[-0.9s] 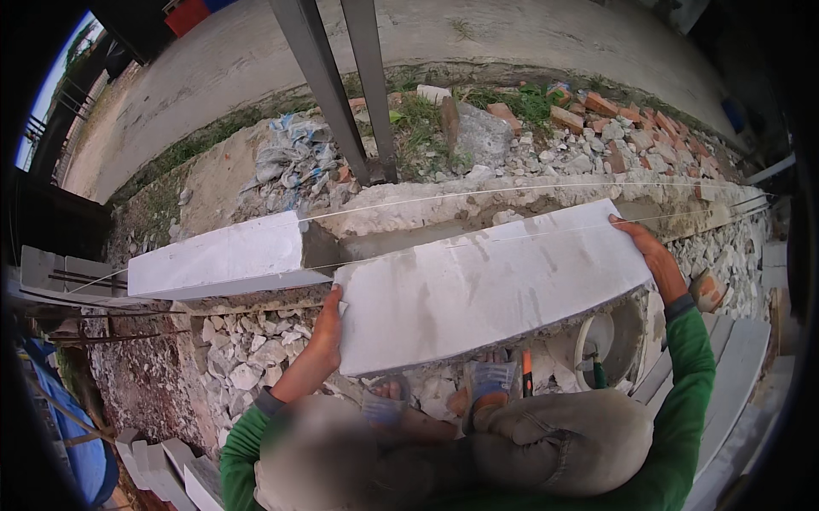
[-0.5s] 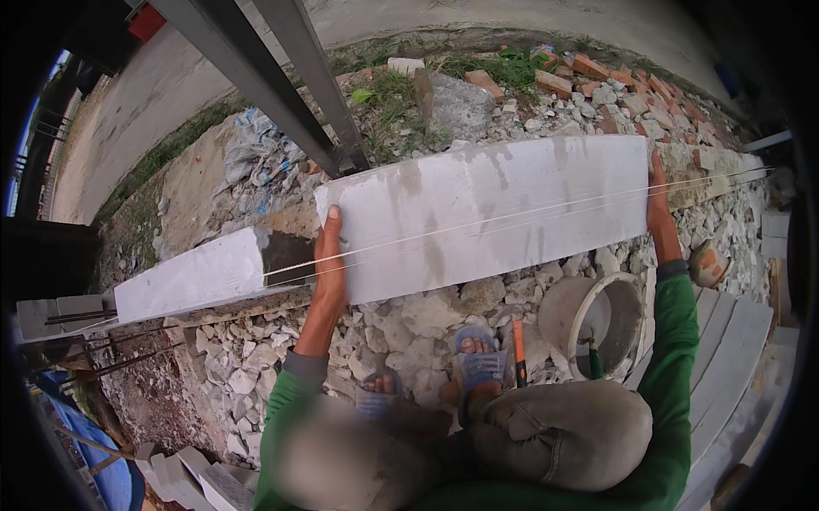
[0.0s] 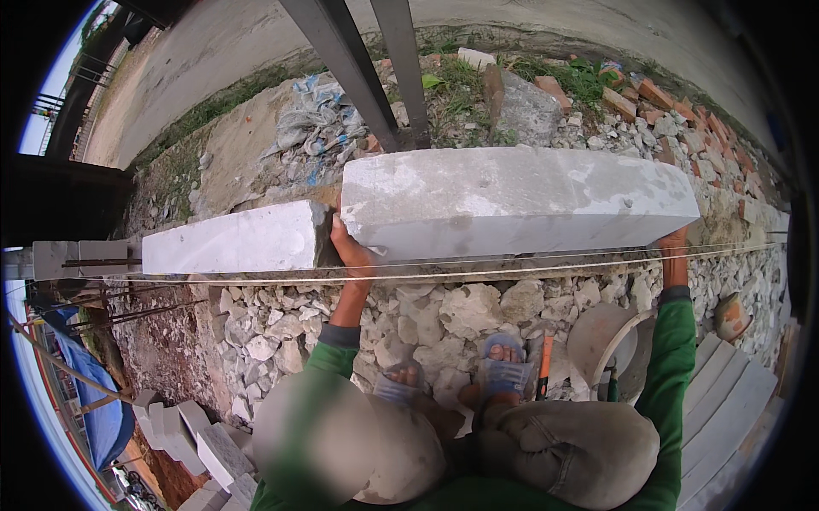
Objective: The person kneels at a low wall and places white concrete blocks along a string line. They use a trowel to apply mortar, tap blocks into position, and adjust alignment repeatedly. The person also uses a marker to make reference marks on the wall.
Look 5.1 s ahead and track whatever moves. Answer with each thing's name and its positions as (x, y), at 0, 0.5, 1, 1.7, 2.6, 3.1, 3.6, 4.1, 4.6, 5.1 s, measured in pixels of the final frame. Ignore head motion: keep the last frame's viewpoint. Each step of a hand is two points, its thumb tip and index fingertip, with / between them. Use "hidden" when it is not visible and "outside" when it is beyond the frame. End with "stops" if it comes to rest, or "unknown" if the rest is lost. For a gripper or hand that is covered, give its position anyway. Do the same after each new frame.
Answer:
white concrete block: (518, 202) (520, 214) (520, 220) (506, 221) (507, 234) (520, 240) (531, 231) (505, 222) (512, 217) (518, 208)
left hand: (329, 212)/(346, 190) (341, 242)/(362, 208) (368, 274)/(355, 198) (347, 270)/(345, 188) (333, 276)/(341, 194) (331, 260)/(326, 194) (328, 263)/(319, 204) (339, 255)/(332, 201) (361, 280)/(360, 188) (349, 265)/(360, 171)
right hand: (683, 199)/(670, 186) (684, 201)/(674, 186) (683, 204)/(676, 188) (682, 202)/(673, 188) (680, 220)/(673, 204) (681, 225)/(669, 208) (675, 212)/(663, 196) (675, 216)/(664, 200) (680, 210)/(667, 191) (684, 220)/(672, 197)

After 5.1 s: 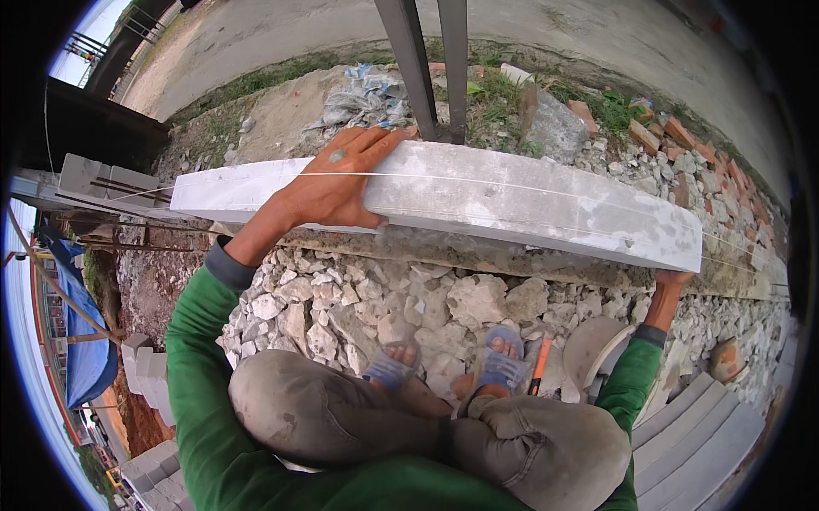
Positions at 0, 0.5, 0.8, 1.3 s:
left hand: (378, 221)/(404, 139) (379, 230)/(398, 151) (371, 201)/(379, 149) (364, 209)/(373, 162)

